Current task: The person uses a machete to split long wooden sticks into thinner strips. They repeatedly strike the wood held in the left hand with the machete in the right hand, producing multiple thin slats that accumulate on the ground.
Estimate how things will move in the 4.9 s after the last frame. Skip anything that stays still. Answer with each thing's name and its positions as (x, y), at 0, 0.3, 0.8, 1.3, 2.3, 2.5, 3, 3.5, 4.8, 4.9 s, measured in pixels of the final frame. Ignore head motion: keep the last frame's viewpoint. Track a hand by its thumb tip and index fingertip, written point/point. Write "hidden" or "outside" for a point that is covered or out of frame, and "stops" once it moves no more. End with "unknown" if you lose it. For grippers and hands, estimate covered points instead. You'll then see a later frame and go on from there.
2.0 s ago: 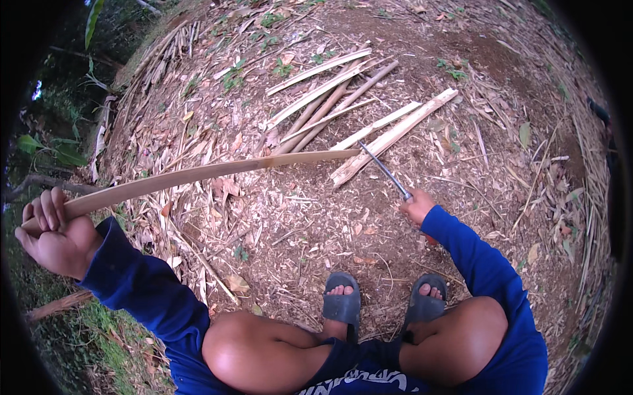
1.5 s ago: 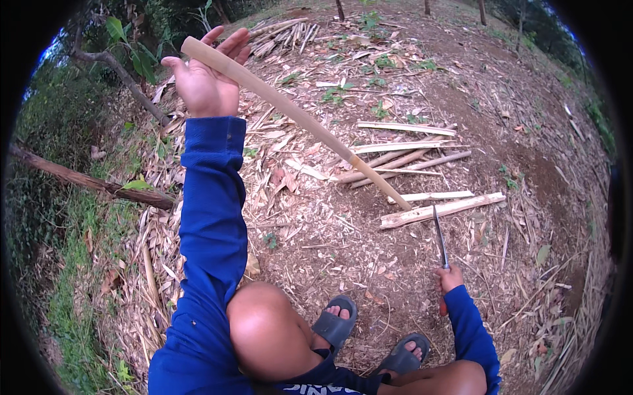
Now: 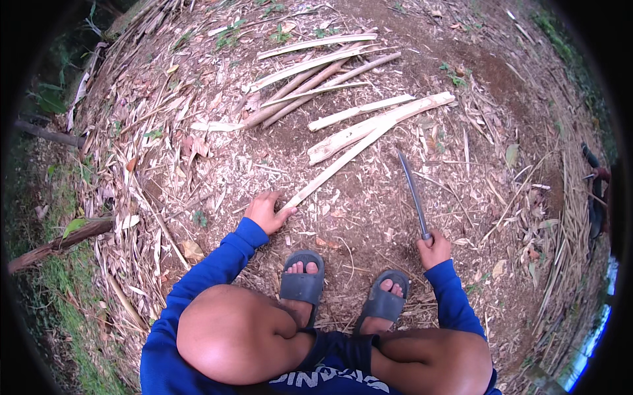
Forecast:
machete: (416, 202) (405, 196) (335, 218) (342, 203) (406, 153) (372, 188) (434, 148) (395, 166) (366, 188) (369, 188)
long flat wooden slat: (334, 168) (333, 168) (377, 175) (404, 186) (368, 187) (385, 187) (378, 192) (366, 193) (354, 192) (355, 192)
left hand: (290, 204)/(278, 194) (294, 207)/(287, 197) (328, 221)/(331, 219) (347, 237)/(350, 238) (313, 233)/(319, 220) (316, 240)/(323, 225) (303, 252)/(311, 238) (291, 248)/(288, 257) (288, 256)/(288, 270) (287, 257)/(288, 270)
right hand: (419, 239)/(426, 238) (410, 228)/(420, 232) (363, 250)/(379, 243) (370, 239)/(391, 232) (424, 201)/(436, 203) (395, 221)/(414, 215) (444, 189)/(456, 195) (423, 199)/(441, 198) (392, 219)/(411, 214) (396, 216)/(415, 211)

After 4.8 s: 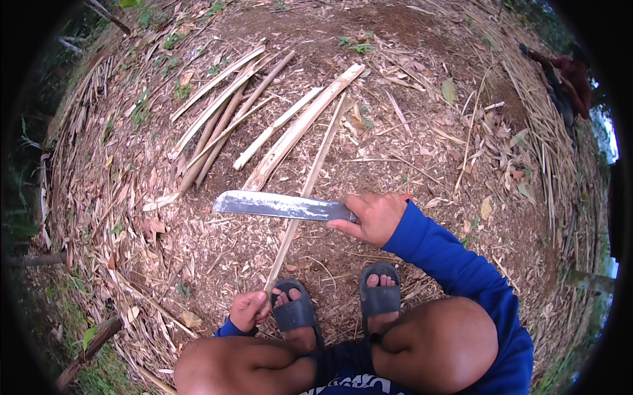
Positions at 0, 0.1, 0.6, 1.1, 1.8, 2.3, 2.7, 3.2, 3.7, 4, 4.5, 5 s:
machete: (297, 207) (301, 205) (307, 189) (281, 252) (343, 120) (345, 131) (349, 119) (412, 89) (319, 174) (412, 93) (284, 227) (277, 233)
long flat wooden slat: (300, 209) (301, 209) (291, 205) (303, 200) (298, 206) (310, 212) (306, 209) (293, 211) (307, 213) (298, 212) (291, 205) (319, 207)
left hand: (265, 295)/(271, 306) (264, 296)/(272, 307) (259, 287)/(277, 296) (267, 275)/(281, 290) (259, 288)/(268, 304) (260, 291)/(268, 305) (257, 293)/(266, 305) (251, 292)/(260, 304) (256, 290)/(265, 300) (251, 296)/(259, 305) (276, 235)/(286, 244) (291, 242)/(305, 248)
right hand: (335, 225)/(355, 209) (339, 219)/(358, 204) (345, 212)/(365, 203) (317, 264)/(338, 247) (377, 162)/(395, 165) (379, 160)/(397, 158) (383, 147)/(401, 147) (427, 125)/(434, 132) (361, 192)/(380, 180) (428, 130)/(434, 142) (325, 244)/(347, 231) (318, 253)/(342, 236)

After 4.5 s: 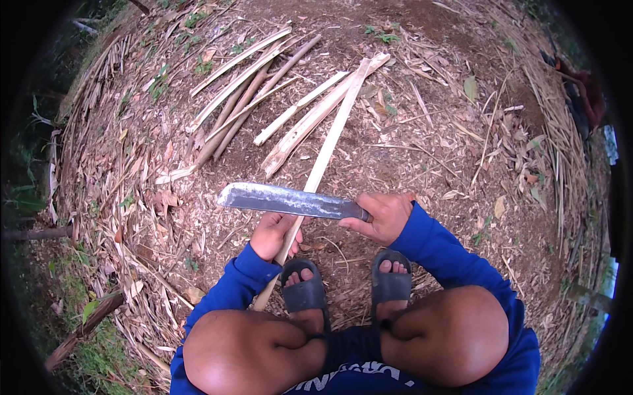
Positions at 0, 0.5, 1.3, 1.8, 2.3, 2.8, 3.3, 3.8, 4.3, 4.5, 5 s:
machete: (305, 203) (298, 208) (306, 184) (296, 205) (318, 183) (383, 107) (422, 91) (312, 204) (319, 186) (338, 150) (334, 166)
long flat wooden slat: (313, 183) (342, 186) (329, 181) (335, 186) (333, 178) (319, 200) (308, 196) (342, 176) (350, 173) (348, 181) (346, 180)
left hand: (295, 212)/(303, 222) (311, 218)/(325, 227) (304, 215)/(325, 228) (310, 224)/(319, 227) (299, 240)/(305, 244) (279, 258)/(287, 257) (273, 257)/(279, 254) (321, 216)/(321, 215) (326, 222)/(327, 210) (324, 226)/(325, 213) (321, 229)/(320, 215)
right hand: (346, 224)/(368, 212) (338, 231)/(363, 216) (348, 210)/(368, 206) (336, 226)/(359, 211) (359, 202)/(382, 192) (408, 139)/(422, 146) (437, 119)/(444, 130) (348, 225)/(370, 216) (362, 214)/(382, 202) (369, 190)/(394, 185) (372, 195)/(392, 185)

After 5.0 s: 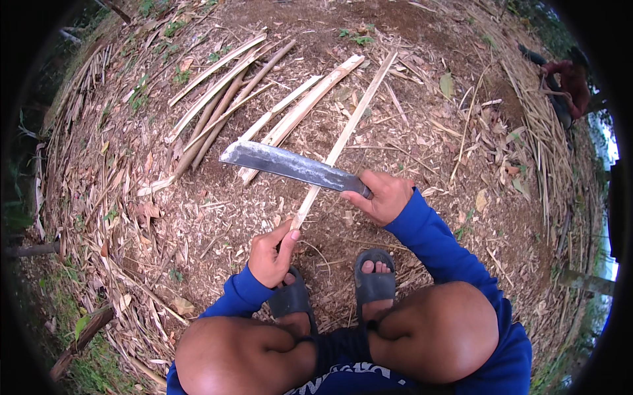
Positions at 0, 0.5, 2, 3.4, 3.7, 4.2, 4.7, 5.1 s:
machete: (307, 170) (297, 191) (423, 87) (381, 91) (383, 94) (300, 174) (288, 196) (392, 97)
long flat wooden slat: (319, 183) (320, 190) (275, 202) (313, 191) (310, 205) (307, 192) (308, 190) (311, 210)
left hand: (296, 233)/(296, 219) (287, 243)/(293, 235) (234, 281)/(236, 268) (268, 265)/(265, 246) (261, 275)/(259, 257) (266, 247)/(288, 254) (276, 249)/(290, 253) (265, 269)/(282, 273)
right hand: (345, 196)/(366, 185) (344, 200)/(364, 189) (440, 122)/(446, 132) (403, 129)/(418, 137) (407, 129)/(419, 135) (342, 199)/(365, 188) (327, 218)/(351, 202) (409, 129)/(416, 143)

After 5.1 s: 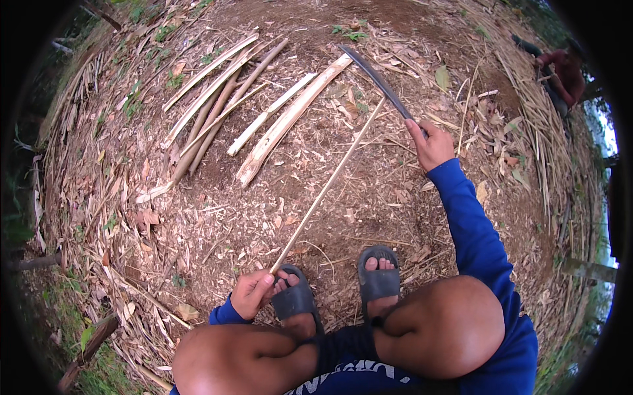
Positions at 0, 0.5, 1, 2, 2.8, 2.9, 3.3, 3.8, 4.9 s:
machete: (388, 92) (355, 80) (318, 153) (300, 159) (284, 198) (291, 181) (323, 152) (291, 189) (333, 169)
long flat wooden slat: (311, 210) (286, 204) (224, 188) (288, 122) (343, 100) (343, 104) (344, 108) (353, 130) (360, 152)
left hand: (268, 273)/(285, 276) (251, 242)/(259, 245) (213, 192)/(199, 187) (279, 174)/(291, 161) (315, 223)/(310, 184) (314, 226)/(315, 202) (293, 223)/(297, 199) (301, 239)/(305, 215) (287, 259)/(294, 233)
right hand: (406, 124)/(414, 138) (385, 133)/(395, 115) (367, 187)/(364, 175) (327, 206)/(340, 197) (327, 213)/(355, 194) (335, 205)/(362, 188) (364, 161)/(389, 155) (337, 206)/(360, 192) (372, 183)/(398, 173)

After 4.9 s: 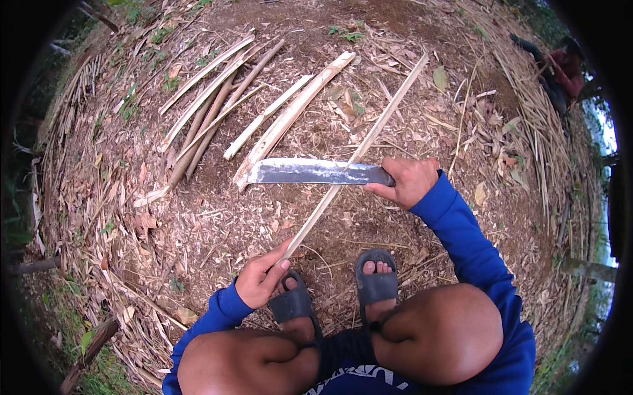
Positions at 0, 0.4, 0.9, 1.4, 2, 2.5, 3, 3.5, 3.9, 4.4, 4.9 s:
machete: (331, 173) (342, 159) (416, 107) (291, 186) (293, 181) (325, 158) (423, 65) (322, 153) (291, 210) (290, 225) (295, 199)
long flat wooden slat: (358, 156) (332, 171) (309, 202) (300, 125) (352, 127) (355, 143) (326, 187) (323, 135) (334, 130) (350, 131) (359, 131)
left hand: (285, 264)/(292, 238) (261, 277)/(267, 252) (232, 312)/(237, 292) (275, 233)/(273, 213) (301, 244)/(300, 214) (289, 257)/(292, 228) (246, 297)/(246, 273) (280, 251)/(271, 233) (301, 240)/(289, 223) (305, 239)/(307, 241) (306, 241)/(310, 221)
right hand: (371, 187)/(397, 176) (378, 171)/(401, 165) (435, 127)/(447, 140) (329, 210)/(352, 198) (338, 206)/(362, 193) (366, 179)/(389, 168) (440, 99)/(448, 109) (357, 187)/(370, 184) (328, 230)/(351, 217) (329, 241)/(353, 226) (337, 224)/(359, 208)

